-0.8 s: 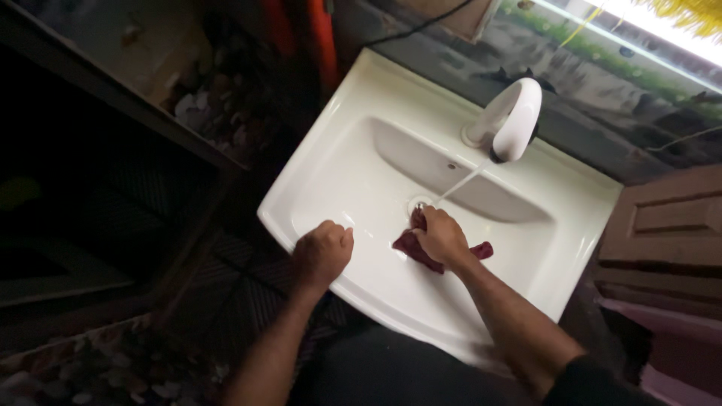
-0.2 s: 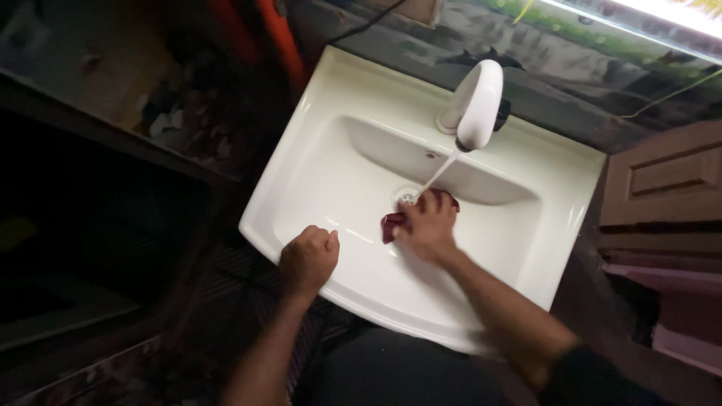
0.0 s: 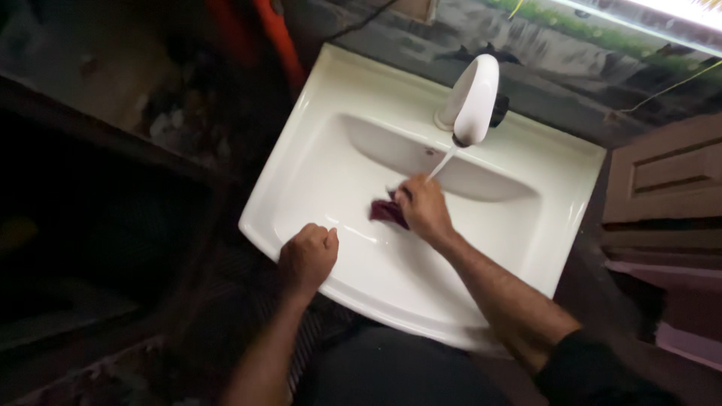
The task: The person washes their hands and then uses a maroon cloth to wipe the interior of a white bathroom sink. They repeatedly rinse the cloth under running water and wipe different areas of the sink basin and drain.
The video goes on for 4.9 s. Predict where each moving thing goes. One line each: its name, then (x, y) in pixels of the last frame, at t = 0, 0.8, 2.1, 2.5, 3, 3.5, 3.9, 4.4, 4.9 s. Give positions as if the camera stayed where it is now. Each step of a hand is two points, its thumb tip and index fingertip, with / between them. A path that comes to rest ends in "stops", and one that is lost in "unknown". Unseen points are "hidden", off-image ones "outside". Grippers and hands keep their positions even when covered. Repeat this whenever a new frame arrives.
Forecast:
maroon cloth: (390, 211) (397, 197) (416, 243) (416, 242) (417, 241) (411, 234) (405, 227) (410, 260) (408, 250)
right hand: (397, 198)/(399, 194) (404, 210)/(410, 201) (388, 261)/(398, 252) (390, 240)/(397, 242) (409, 260)/(414, 237) (396, 242)/(403, 246) (390, 232)/(401, 227) (396, 268)/(404, 253) (397, 245)/(406, 249)

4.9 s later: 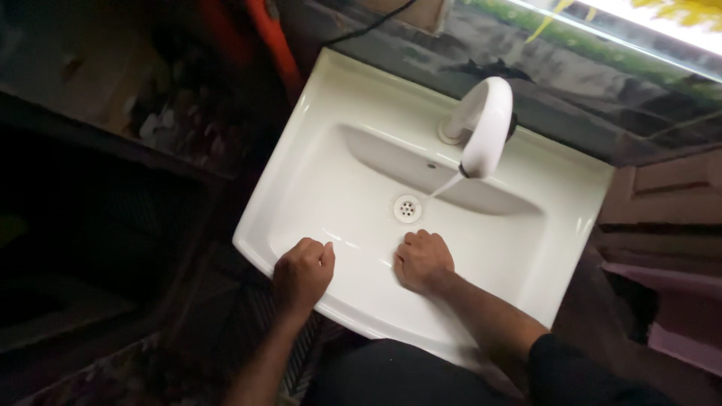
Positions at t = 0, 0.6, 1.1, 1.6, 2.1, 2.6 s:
maroon cloth: (410, 264) (408, 251) (407, 220) (432, 220) (452, 206) (445, 207)
left hand: (330, 246)/(318, 260) (377, 250)/(367, 236) (371, 208)/(379, 204) (396, 183)/(397, 183) (456, 194)/(468, 180) (426, 202)/(419, 185)
right hand: (399, 258)/(408, 262) (424, 238)/(417, 231) (465, 237)/(476, 232) (484, 224)/(482, 215) (451, 217)/(472, 170) (463, 203)/(470, 200)

